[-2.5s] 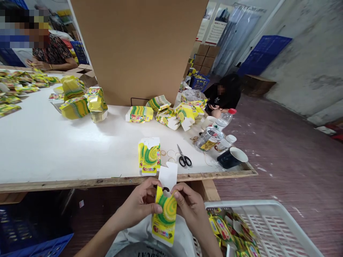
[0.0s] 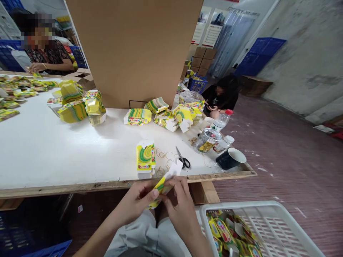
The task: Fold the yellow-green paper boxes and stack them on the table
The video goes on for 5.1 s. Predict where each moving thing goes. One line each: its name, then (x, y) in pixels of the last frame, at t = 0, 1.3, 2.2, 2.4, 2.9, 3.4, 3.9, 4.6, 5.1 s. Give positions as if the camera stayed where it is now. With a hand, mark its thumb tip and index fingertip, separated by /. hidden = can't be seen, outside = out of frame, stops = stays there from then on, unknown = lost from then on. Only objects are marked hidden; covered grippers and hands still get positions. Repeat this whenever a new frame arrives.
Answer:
yellow-green paper box: (163, 185) (163, 207) (164, 200) (175, 205) hidden hidden hidden hidden hidden
yellow-green paper box: (146, 156) (146, 156) (146, 156) (146, 156) (147, 154) (149, 167) (153, 181) (153, 192) (156, 190)
left hand: (160, 190)/(166, 190) (160, 210)/(161, 179) (165, 199)/(166, 179) (164, 195)/(167, 179) (153, 183)/(158, 167) (151, 174)/(153, 167) (155, 185)/(161, 184) (149, 193)/(159, 190) (155, 181)/(158, 191)
right hand: (167, 193)/(163, 185) (174, 190)/(172, 193) (167, 190)/(168, 178) (190, 197)/(184, 187) (161, 167)/(161, 165) (160, 177)/(162, 171) (162, 188)/(159, 171) (164, 191)/(161, 185) (164, 185)/(163, 191)

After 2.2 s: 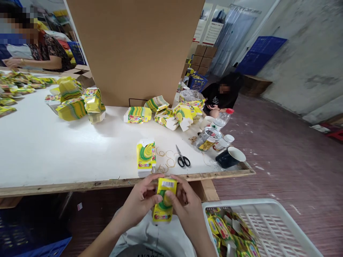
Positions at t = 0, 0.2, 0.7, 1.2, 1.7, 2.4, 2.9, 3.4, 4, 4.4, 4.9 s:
yellow-green paper box: (165, 199) (177, 204) hidden hidden hidden hidden hidden hidden hidden hidden hidden
yellow-green paper box: (146, 155) (146, 155) (147, 153) (150, 166) (153, 180) (153, 191) (157, 188) (161, 205) (162, 207) (164, 200) (174, 204)
left hand: (166, 198)/(167, 178) (165, 194)/(168, 177) (153, 182)/(159, 166) (151, 173)/(153, 165) (156, 183)/(161, 183) (150, 191)/(160, 188) (156, 180)/(158, 190) (159, 204)/(161, 184) (161, 203)/(162, 176) (163, 198)/(166, 178) (162, 193)/(164, 175)
right hand: (168, 189)/(168, 177) (191, 195)/(184, 185) (162, 166)/(161, 164) (161, 176)/(162, 170) (162, 187)/(159, 170) (165, 189)/(162, 184) (165, 184)/(164, 189) (170, 190)/(167, 189) (178, 190)/(168, 183) (170, 189)/(169, 180) (190, 193)/(185, 186)

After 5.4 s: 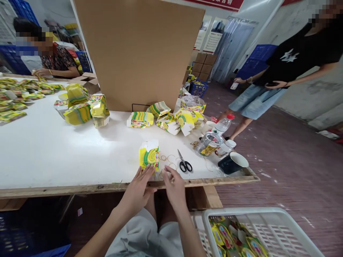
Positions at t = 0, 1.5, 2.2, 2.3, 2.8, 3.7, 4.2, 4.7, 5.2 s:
yellow-green paper box: (150, 157) (162, 204) (168, 213) (168, 214) (166, 202) (168, 207) (233, 229) hidden hidden
left hand: (154, 187)/(158, 168) (161, 196)/(168, 200) (165, 212)/(164, 191) (165, 214)/(165, 187) (165, 201)/(165, 182) (166, 203)/(166, 183) (159, 185)/(160, 168) (153, 179)/(154, 166) (142, 172)/(141, 166)
right hand: (164, 170)/(164, 167) (171, 203)/(175, 190) (178, 200)/(174, 196) (178, 199)/(175, 202) (176, 195)/(174, 185) (176, 191)/(174, 186) (226, 209)/(225, 205) (157, 163)/(156, 159) (161, 166)/(160, 166)

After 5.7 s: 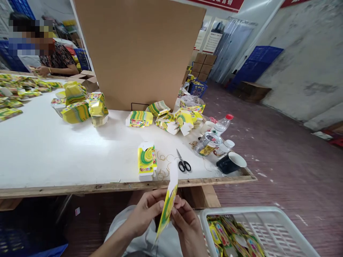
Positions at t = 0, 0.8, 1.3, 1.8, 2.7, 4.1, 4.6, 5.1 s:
yellow-green paper box: (168, 203) (166, 204) (165, 206) (172, 197) (176, 207) (171, 207) (175, 207) hidden
left hand: (166, 205)/(177, 194) (161, 203)/(171, 193) (162, 196)/(171, 195) (166, 196)/(165, 183) (166, 202)/(170, 185) (168, 202)/(166, 183) (172, 200)/(176, 189) (156, 179)/(156, 161)
right hand: (172, 208)/(175, 209) (173, 201)/(179, 185) (174, 194)/(179, 179) (174, 191)/(174, 186) (181, 197)/(174, 186) (172, 192)/(171, 186) (178, 193)/(175, 189) (186, 190)/(184, 185)

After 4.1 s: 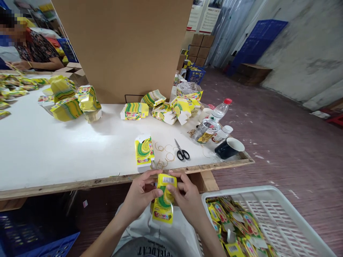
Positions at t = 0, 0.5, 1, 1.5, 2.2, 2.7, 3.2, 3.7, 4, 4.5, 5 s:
yellow-green paper box: (144, 151) (144, 151) (146, 149) (157, 162) (169, 192) (172, 187) (170, 205) (169, 193) (167, 193) (169, 198) (249, 219)
left hand: (166, 191)/(164, 173) (170, 188)/(173, 178) (154, 170)/(152, 153) (143, 167)/(146, 156) (169, 190)/(176, 182) (169, 187)/(163, 168) (167, 205)/(167, 179) (167, 193)/(167, 175) (167, 193)/(167, 174) (169, 196)/(167, 175) (151, 168)/(148, 149)
right hand: (169, 181)/(169, 175) (176, 182)/(173, 178) (184, 178)/(182, 173) (165, 164)/(165, 163) (175, 193)/(174, 190) (176, 189)/(180, 180) (181, 187)/(179, 191) (178, 185)/(175, 175) (173, 186)/(172, 175) (172, 183)/(171, 175) (226, 202)/(229, 192)

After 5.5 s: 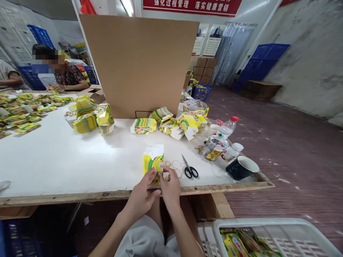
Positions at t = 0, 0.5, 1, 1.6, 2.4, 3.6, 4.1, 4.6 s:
yellow-green paper box: (154, 162) (165, 168) (156, 164) (160, 163) (168, 189) (177, 216) (178, 213) hidden
left hand: (158, 189)/(157, 169) (155, 182)/(150, 165) (150, 178)/(148, 162) (151, 177)/(147, 159) (164, 197)/(175, 188) (172, 216)/(173, 190) (175, 211)/(175, 189) (155, 177)/(152, 161)
right hand: (161, 173)/(161, 168) (169, 176)/(170, 177) (162, 166)/(165, 168) (166, 167)/(168, 170) (174, 197)/(173, 198) (188, 196)/(186, 187) (177, 201)/(176, 190) unknown

